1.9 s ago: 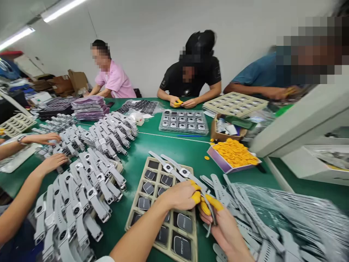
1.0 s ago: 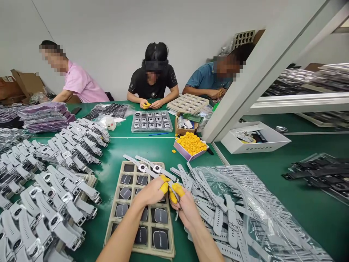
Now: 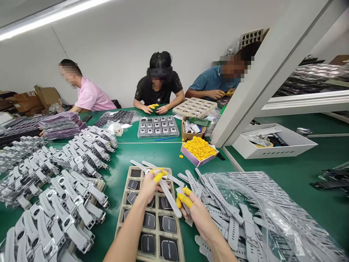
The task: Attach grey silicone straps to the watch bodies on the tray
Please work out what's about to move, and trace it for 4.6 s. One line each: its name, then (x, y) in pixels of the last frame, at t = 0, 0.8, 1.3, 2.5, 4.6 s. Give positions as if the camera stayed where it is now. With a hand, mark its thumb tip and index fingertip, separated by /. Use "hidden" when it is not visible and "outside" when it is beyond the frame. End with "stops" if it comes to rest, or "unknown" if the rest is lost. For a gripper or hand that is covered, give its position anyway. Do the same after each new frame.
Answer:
silver smartwatch body: (160, 178) (172, 189) (172, 190) (174, 189) (136, 168)
grey silicone strap: (171, 199) (175, 215) (175, 217) (177, 213) hidden
grey silicone buckle strap: (184, 202) (179, 197) (177, 197) (179, 197) (155, 174)
left hand: (163, 173)/(162, 171) (173, 193)/(183, 190) (172, 195)/(184, 191) (172, 191)/(182, 184) (135, 166)/(136, 164)
right hand: (177, 193)/(178, 199) (176, 193)/(176, 198) (176, 193)/(176, 201) (177, 191)/(179, 199) (220, 200)/(223, 199)

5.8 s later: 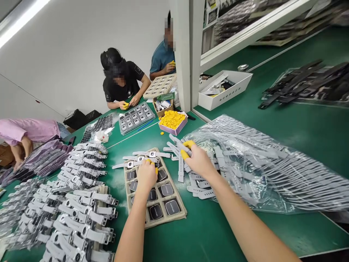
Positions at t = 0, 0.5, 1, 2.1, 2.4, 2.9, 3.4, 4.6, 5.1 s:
silver smartwatch body: hidden hidden (152, 166) (157, 173) (160, 173) (159, 175) (136, 171) (159, 174) (159, 175)
grey silicone strap: (179, 143) (180, 146) hidden (164, 178) (167, 176) (168, 178) (154, 178) (171, 190) (171, 194)
left hand: (156, 168)/(154, 167) (155, 168)/(154, 167) (152, 168)/(153, 169) (156, 180)/(162, 168) (158, 178)/(162, 166) (158, 177)/(164, 170) (138, 166)/(139, 167) (158, 176)/(164, 168) (158, 178)/(162, 167)

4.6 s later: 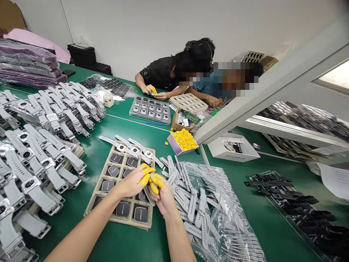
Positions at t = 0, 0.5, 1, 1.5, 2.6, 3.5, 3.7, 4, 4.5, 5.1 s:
silver smartwatch body: (149, 175) (149, 176) (141, 170) (150, 166) (147, 164) stops
grey silicone strap: (149, 196) (146, 199) (119, 187) (135, 162) (132, 154) (135, 153) (135, 153) (135, 153) (135, 153) hidden
grey silicone buckle strap: (153, 183) (154, 183) (154, 172) (161, 175) (157, 173) (159, 175) (159, 175) (159, 175) (159, 175) hidden
grey silicone strap: hidden hidden hidden hidden hidden hidden (166, 189) (166, 188) (171, 192) (156, 170)
left hand: (148, 177)/(157, 173) (148, 179)/(156, 171) (144, 169)/(143, 165) (132, 159)/(136, 155) (142, 165)/(143, 148) (130, 155)/(130, 148) (133, 166)/(136, 165) (131, 171)/(135, 166) (131, 165)/(134, 166) (137, 159)/(136, 158)
right hand: (151, 176)/(154, 182) (152, 175)/(152, 181) (158, 175)/(156, 178) (162, 176)/(162, 171) (158, 177)/(156, 171) (170, 173)/(171, 171) (175, 174)/(177, 171) (175, 183)/(170, 173) (176, 190)/(175, 188) (157, 180)/(159, 177)

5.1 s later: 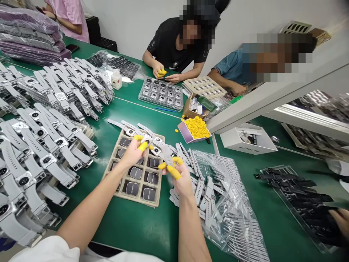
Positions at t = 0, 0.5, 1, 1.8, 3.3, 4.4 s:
silver smartwatch body: (145, 141) (157, 153) (158, 156) (159, 161) (157, 163) (136, 139)
grey silicone strap: (167, 155) (165, 161) (162, 165) (162, 172) (163, 172) (149, 157)
left hand: (147, 143)/(146, 142) (155, 158)/(162, 150) (153, 159)/(164, 153) (151, 164)/(166, 160) (155, 166)/(158, 167) (142, 137)/(136, 136)
right hand: (168, 165)/(169, 162) (160, 164)/(159, 161) (160, 162)/(159, 165) (159, 163)/(158, 169) (160, 164)/(163, 171) (156, 162)/(153, 173)

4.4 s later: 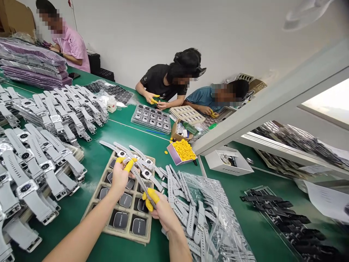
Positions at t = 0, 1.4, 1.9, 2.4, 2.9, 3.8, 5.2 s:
silver smartwatch body: (128, 162) (149, 182) (150, 185) (149, 189) (149, 190) (147, 174) (134, 168)
grey silicone strap: (140, 181) (145, 209) (147, 211) (145, 210) (145, 212) (132, 182) (121, 159)
grey silicone buckle strap: hidden (154, 191) (154, 193) hidden hidden (155, 182) (147, 175)
left hand: (134, 160)/(128, 159) (144, 186)/(155, 181) (148, 187)/(159, 182) (146, 191)/(150, 190) (146, 193)/(151, 192) (146, 170)/(143, 167) (119, 153)/(114, 146)
right hand: (147, 187)/(144, 199) (153, 186)/(153, 192) (154, 185)/(154, 192) (150, 186)/(152, 194) (149, 189)/(152, 197) (149, 188)/(149, 188) (155, 182)/(154, 182)

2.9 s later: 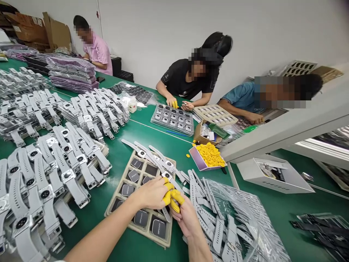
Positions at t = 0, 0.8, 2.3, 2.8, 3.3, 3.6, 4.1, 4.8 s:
silver smartwatch body: (171, 192) (170, 176) (156, 168) stops
silver smartwatch body: hidden hidden hidden hidden hidden (152, 165) (170, 186) (172, 185)
grey silicone strap: (166, 214) (154, 182) (142, 157) (137, 154) (137, 154) hidden hidden hidden
grey silicone buckle strap: hidden (178, 185) (168, 177) (166, 178) (166, 178) (166, 178) hidden hidden
grey silicone strap: hidden hidden hidden (194, 191) (199, 184) (191, 201) (175, 199) (177, 196)
left hand: (167, 195)/(172, 195) (168, 172)/(165, 168) (141, 152)/(136, 145) (135, 165)/(139, 164) (134, 161)/(136, 161) (156, 165)/(155, 164) (162, 187)/(178, 185) (169, 187)/(178, 186)
right hand: (171, 192)/(174, 200) (171, 191)/(171, 190) (177, 185)/(175, 185) (194, 200)/(195, 202) (195, 188)/(198, 187) (192, 188)/(185, 191) (172, 189)/(170, 195) (177, 187)/(177, 195)

